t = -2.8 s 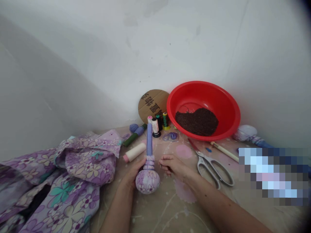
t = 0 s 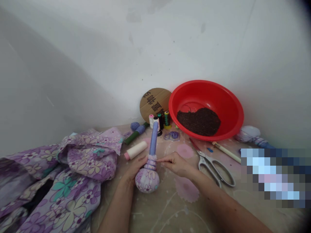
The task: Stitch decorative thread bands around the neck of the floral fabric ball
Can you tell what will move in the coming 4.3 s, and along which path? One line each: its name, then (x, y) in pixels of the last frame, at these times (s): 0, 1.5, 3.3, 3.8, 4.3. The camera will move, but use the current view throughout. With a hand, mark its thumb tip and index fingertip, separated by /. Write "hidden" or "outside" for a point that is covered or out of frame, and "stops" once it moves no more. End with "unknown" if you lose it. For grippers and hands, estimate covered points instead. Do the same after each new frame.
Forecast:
sewing needle with thread: (157, 161) (159, 160) hidden hidden (168, 149)
right hand: (161, 164)/(154, 163) (161, 161)/(159, 163) (159, 160)/(158, 163) (158, 159)/(159, 162) (169, 144)/(170, 148)

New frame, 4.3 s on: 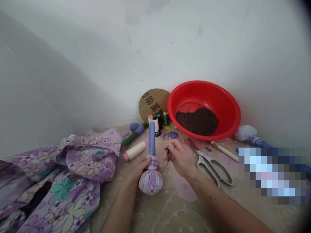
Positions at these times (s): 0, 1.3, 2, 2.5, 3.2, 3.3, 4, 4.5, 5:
sewing needle with thread: (166, 150) (165, 145) (155, 161) stops
left hand: (153, 157)/(155, 162) (149, 158)/(153, 162) (147, 158)/(150, 158) (146, 157)/(149, 159) (147, 158)/(150, 158) (147, 157)/(150, 157) (146, 157)/(151, 158) (148, 158)/(153, 161) (148, 158)/(153, 161)
right hand: (168, 144)/(168, 148) (169, 147)/(164, 146) (157, 164)/(153, 161) (157, 164)/(151, 162) (157, 164)/(152, 162) (157, 165)/(152, 161) (157, 163)/(152, 160) (158, 162)/(155, 165) (158, 163)/(157, 166)

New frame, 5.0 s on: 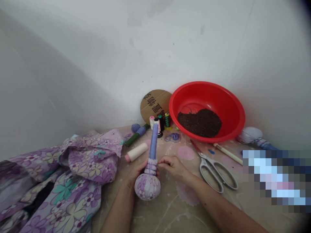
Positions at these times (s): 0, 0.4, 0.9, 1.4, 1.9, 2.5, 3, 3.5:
right hand: (159, 165)/(158, 169) (158, 164)/(157, 168) (158, 165)/(154, 167) (158, 164)/(156, 167) (158, 165)/(157, 168) (158, 165)/(159, 166) (161, 168)/(157, 163) (159, 163)/(156, 162)

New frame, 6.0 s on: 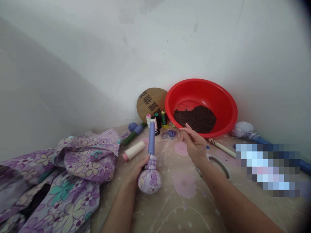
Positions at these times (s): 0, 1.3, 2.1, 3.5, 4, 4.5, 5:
floral fabric ball with purple handle: hidden hidden (145, 171) (147, 167) (150, 163) (153, 161) (150, 160)
sewing needle with thread: (180, 129) (182, 129) (190, 122) (156, 156) (167, 149) (164, 146) (156, 156)
right hand: (184, 133)/(180, 130) (186, 131)/(183, 129) (198, 126)/(193, 123) (158, 161)/(156, 158) (168, 151)/(169, 153) (165, 146)/(165, 150) (159, 157)/(154, 159)

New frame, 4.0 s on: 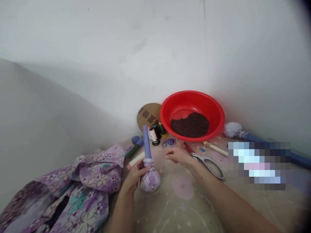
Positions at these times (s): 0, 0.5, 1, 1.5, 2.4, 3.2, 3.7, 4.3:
sewing needle with thread: (164, 155) (161, 153) (154, 162) stops
left hand: (151, 168)/(151, 160) (153, 167)/(154, 162) (150, 165)/(151, 160) (152, 162)/(154, 158) (151, 163)/(153, 164) stops
right hand: (165, 157)/(166, 159) (162, 153)/(163, 157) (157, 164)/(153, 165) (157, 164)/(154, 163) stops

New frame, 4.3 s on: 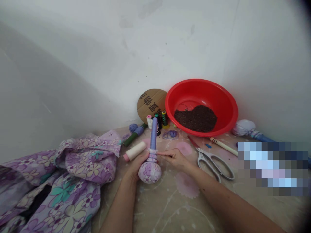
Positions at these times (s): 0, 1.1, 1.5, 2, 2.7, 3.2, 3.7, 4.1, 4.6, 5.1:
sewing needle with thread: (157, 153) (158, 153) (157, 153) (159, 154) hidden hidden (164, 145) (181, 131) (187, 129) (157, 151)
left hand: (151, 152)/(153, 155) (151, 153)/(154, 154) (151, 153)/(152, 154) (152, 153)/(154, 156) (156, 154)/(159, 155) (158, 155)/(158, 156) unknown
right hand: (160, 157)/(155, 154) (160, 157)/(155, 154) (161, 156)/(156, 154) (160, 156)/(159, 156) (164, 157)/(159, 153) (161, 153)/(161, 156) (165, 145)/(165, 148) (183, 133)/(181, 135) (188, 131)/(185, 132) (159, 157)/(157, 153)

